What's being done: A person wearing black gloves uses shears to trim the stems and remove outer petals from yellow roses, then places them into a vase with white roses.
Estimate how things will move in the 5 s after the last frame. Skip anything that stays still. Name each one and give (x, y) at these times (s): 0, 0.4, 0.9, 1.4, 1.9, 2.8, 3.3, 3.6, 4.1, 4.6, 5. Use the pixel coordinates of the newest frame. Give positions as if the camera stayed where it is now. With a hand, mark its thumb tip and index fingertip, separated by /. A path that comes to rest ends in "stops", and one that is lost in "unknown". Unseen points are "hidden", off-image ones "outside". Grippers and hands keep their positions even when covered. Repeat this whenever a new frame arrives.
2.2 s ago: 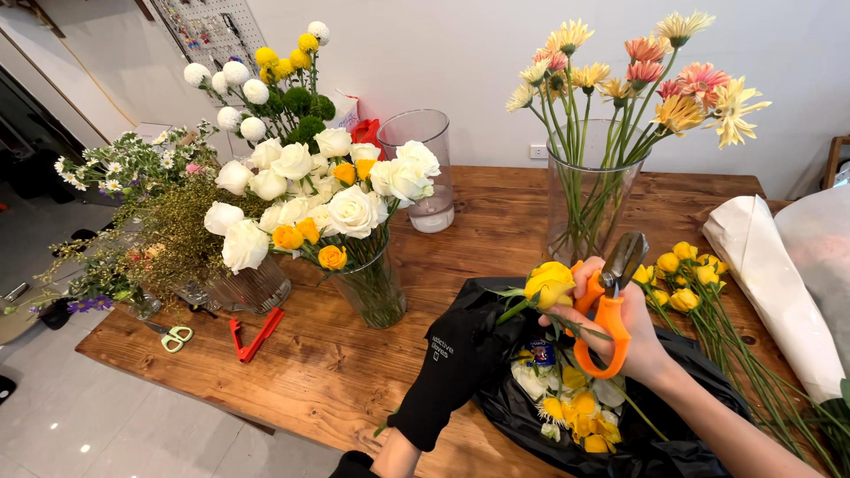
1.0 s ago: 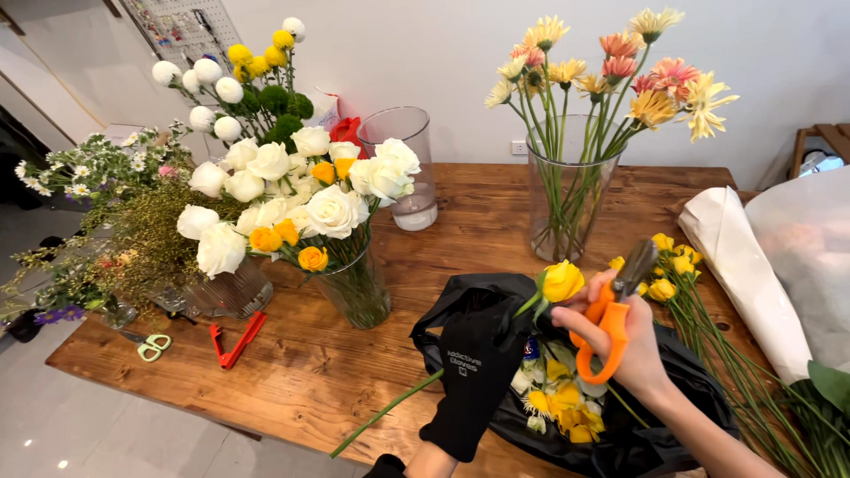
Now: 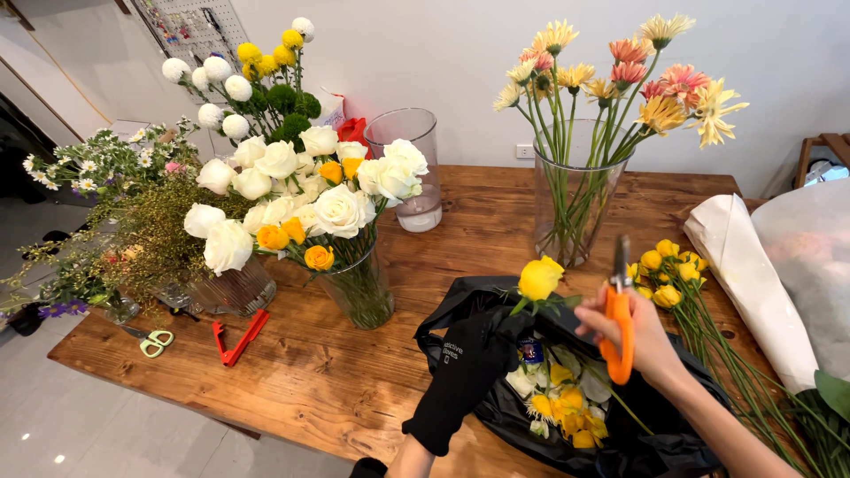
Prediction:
orange-handled shears: (619, 303) (626, 296) (614, 306) (608, 296) (615, 316) (616, 305) (609, 311) (615, 313) (605, 309) (638, 326) (621, 314)
yellow rose: (539, 279) (552, 292) (556, 296) (553, 294) (565, 302) (578, 328) (562, 334) (558, 323) (543, 322) (554, 346) (541, 337)
left hand: (509, 328)/(532, 323) (537, 337)/(561, 351) (536, 343)/(560, 351) (516, 333)/(519, 312) (519, 333)/(521, 311) (532, 354)/(554, 354) (531, 360)/(556, 404) (530, 353)/(552, 388) (514, 341)/(526, 334) (516, 360)/(528, 344) (510, 357)/(521, 344)
right hand: (578, 315)/(594, 310) (568, 310)/(592, 299) (563, 321)/(584, 310) (571, 309)/(589, 296) (563, 331)/(588, 310) (586, 314)/(589, 311) (566, 352)/(572, 324) (561, 339)/(577, 320) (563, 314)/(582, 309) (580, 334)/(607, 334) (572, 331)/(587, 324)

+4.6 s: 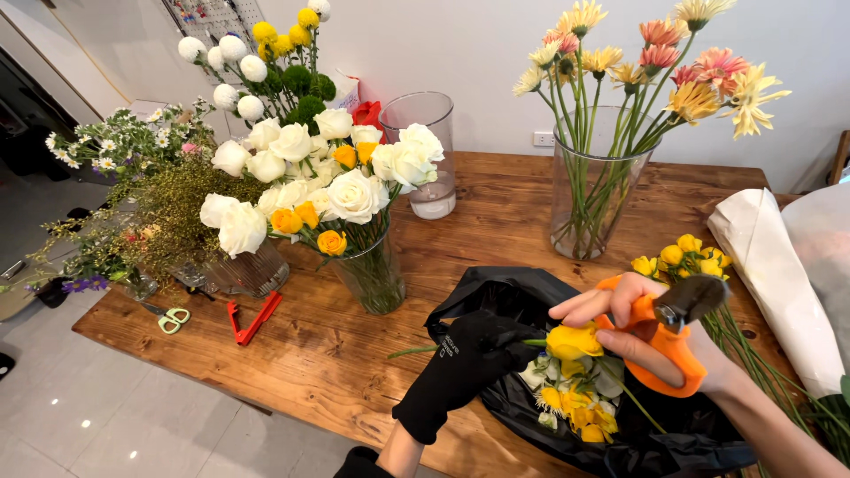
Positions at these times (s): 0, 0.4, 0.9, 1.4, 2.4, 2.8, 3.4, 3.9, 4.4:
orange-handled shears: (664, 325) (645, 311) (640, 306) (621, 303) (631, 301) (674, 306) (725, 320) (716, 320) (783, 313)
yellow rose: (572, 341) (558, 331) (548, 319) (547, 307) (580, 330) (321, 163) (295, 160) (309, 188) (321, 212)
left hand: (532, 354)/(544, 337) (525, 350)/(536, 337) (537, 352)/(549, 346) (539, 338)/(558, 370) (549, 359)/(559, 358) (326, 236)/(342, 232) (307, 170)/(293, 176) (330, 190)/(289, 141) (444, 198)/(438, 172)
right hand: (600, 331)/(629, 332) (592, 326)/(608, 320) (580, 317)/(600, 308) (573, 314)/(583, 301) (587, 310)/(600, 294) (628, 317)/(641, 307) (674, 324)/(692, 316) (667, 325)/(684, 316) (741, 308)/(760, 311)

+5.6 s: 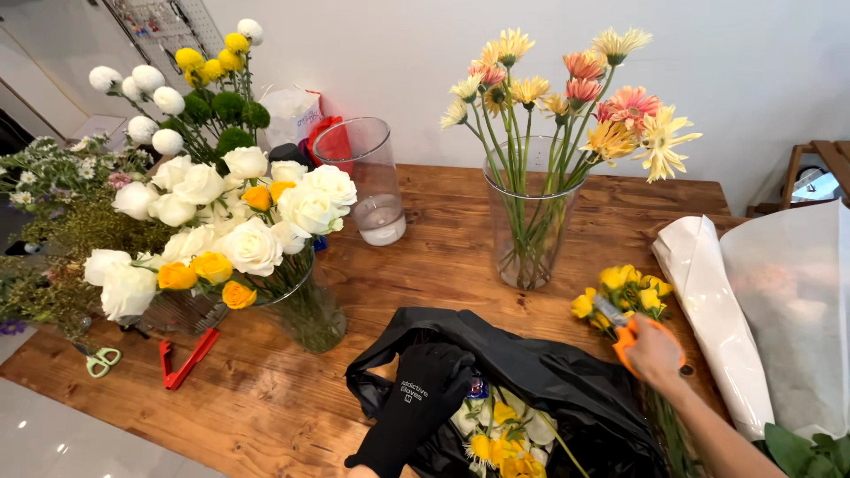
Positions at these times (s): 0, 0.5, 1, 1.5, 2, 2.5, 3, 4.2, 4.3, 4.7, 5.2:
orange-handled shears: (630, 329) (707, 293) (563, 375) (535, 457) (532, 450) (521, 401) (492, 341) (484, 373) (482, 373) (486, 381) (499, 374)
yellow rose: hidden (642, 159) (185, 402) (175, 398) (238, 366) (320, 292) (430, 360) (430, 362) (431, 359) (439, 381) (461, 370)
left hand: (469, 372)/(474, 361) (593, 375)/(598, 328) (361, 361)/(380, 374) (319, 384)/(342, 397) (338, 372)/(365, 380) (351, 360)/(346, 381) (357, 385)/(374, 360) (378, 390)/(392, 369) (384, 391)/(397, 369) (380, 401)/(395, 382) (403, 400)/(413, 390)
right hand: (620, 329)/(632, 333) (642, 288)/(668, 276) (543, 392)/(531, 389) (521, 443)/outside (510, 438)/(530, 477) (498, 401)/(530, 431) (451, 366)/(463, 339) (431, 385)/(456, 369) (427, 384)/(454, 367) (441, 391)/(459, 368) (471, 387)/(476, 362)

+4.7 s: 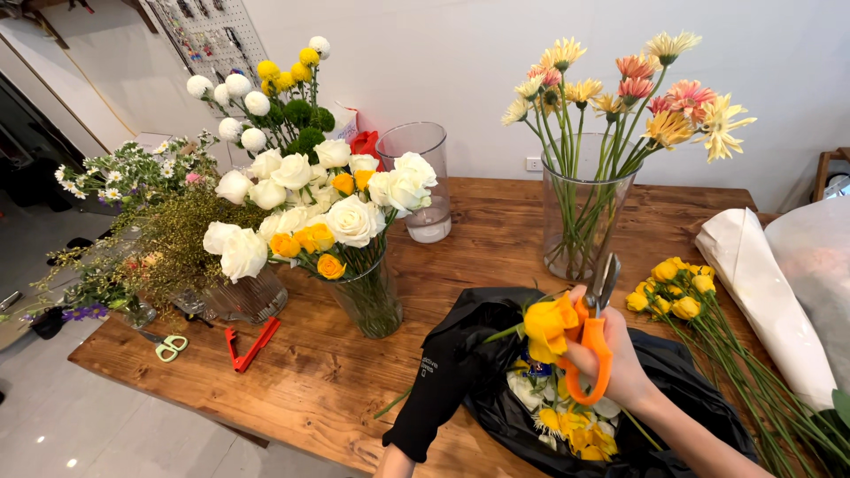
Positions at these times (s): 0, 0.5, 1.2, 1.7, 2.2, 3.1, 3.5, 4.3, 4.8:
orange-handled shears: (594, 323) (589, 330) (587, 343) (601, 309) (587, 315) (587, 326) (589, 351) (550, 308) (616, 304)
yellow rose: (547, 325) (554, 327) (501, 291) (550, 310) (548, 315) (556, 332) (454, 292) (426, 272) (287, 135)
left hand: (492, 344)/(503, 329) (504, 351)/(509, 346) (477, 350)/(495, 358) (498, 345)/(506, 336) (496, 346)/(504, 335) (493, 361)/(501, 349) (435, 331)/(446, 321) (407, 313)/(402, 316) (299, 180)/(303, 185)
right hand: (550, 334)/(565, 314) (561, 344)/(566, 320) (567, 360)/(583, 351) (554, 324)/(578, 315) (548, 333)/(560, 327) (554, 357)/(561, 338) (567, 375)/(586, 365) (518, 321)/(530, 318) (579, 306)/(591, 312)

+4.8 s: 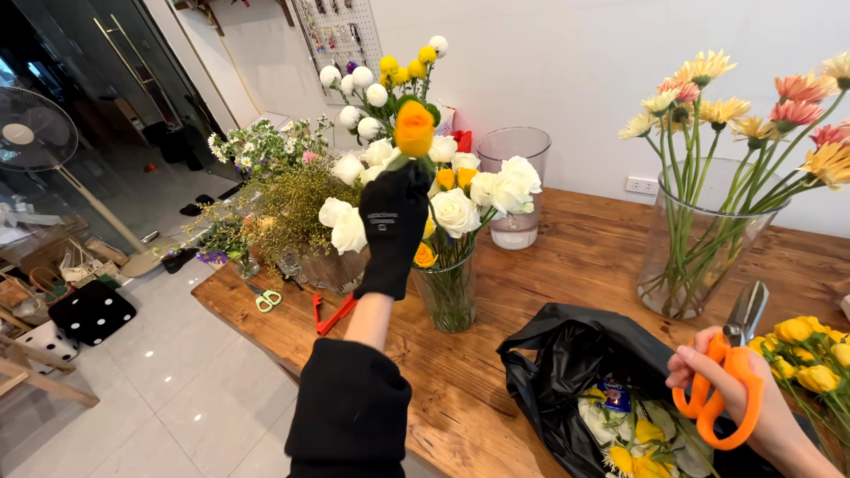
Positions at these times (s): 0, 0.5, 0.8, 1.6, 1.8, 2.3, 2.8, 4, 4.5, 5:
orange-handled shears: (732, 353) (754, 365) (754, 362) outside outside outside (817, 424) outside (776, 318) (752, 322)
yellow rose: (413, 129) (420, 205) (422, 206) (428, 212) stops
yellow rose: hidden hidden hidden hidden hidden (822, 278) (588, 238) (402, 282) (660, 281) (656, 307)
left hand: (417, 171)/(420, 177) (431, 175)/(415, 164) (436, 205)/(445, 194) (692, 365)/(683, 358) (700, 375)/(684, 371) (710, 373)/(694, 367) (714, 332)/(740, 340) (514, 321)/(524, 331) (608, 364)/(578, 379) (622, 356)/(636, 342)
right hand: (684, 347)/(697, 356) (704, 356)/(717, 367) (706, 354)/(719, 364) outside outside outside (774, 422)/(796, 413) (695, 465)/outside (703, 330)/(731, 317) (671, 327)/(714, 316)

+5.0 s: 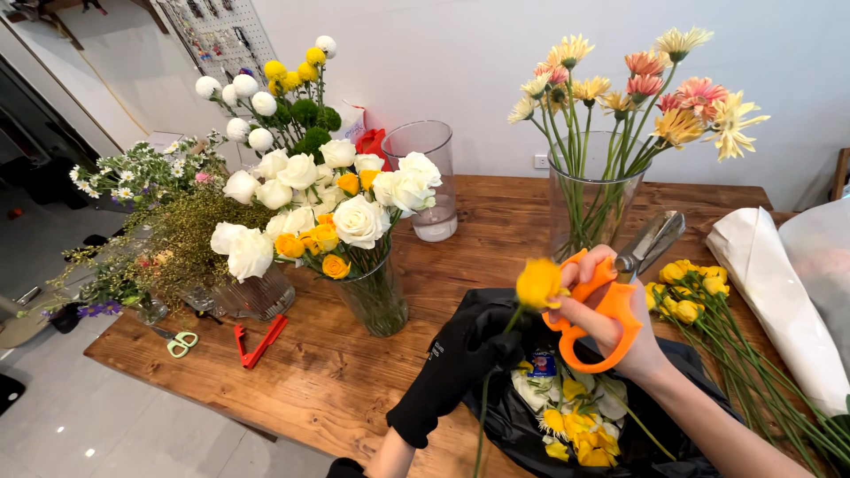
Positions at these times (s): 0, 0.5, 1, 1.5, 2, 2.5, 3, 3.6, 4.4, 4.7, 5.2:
orange-handled shears: (616, 281) (606, 293) (598, 296) (606, 318) (624, 335) (622, 328) (615, 335) (620, 321) (619, 316) (624, 324) (610, 329)
yellow rose: (539, 283) (543, 277) (550, 293) (564, 323) (546, 320) (558, 316) (559, 318) (543, 311) (570, 309) stops
left hand: (516, 335)/(528, 319) (499, 329)/(511, 311) (518, 328)/(517, 313) (517, 343)/(523, 337) (505, 343)/(515, 344) (514, 351)/(525, 335) (525, 356)/(535, 340) (506, 345)/(517, 333) (531, 347)/(537, 332) (530, 347)/(537, 334) (537, 350)/(529, 365)
right hand: (555, 298)/(587, 282) (547, 304)/(579, 291) (550, 315)/(570, 301) (575, 346)/(583, 338) (576, 357)/(597, 343) (563, 339)/(594, 326) (558, 341)/(589, 334) (578, 343)/(599, 329) (566, 330)/(599, 320) (572, 331)/(600, 325) (573, 334)/(589, 327)

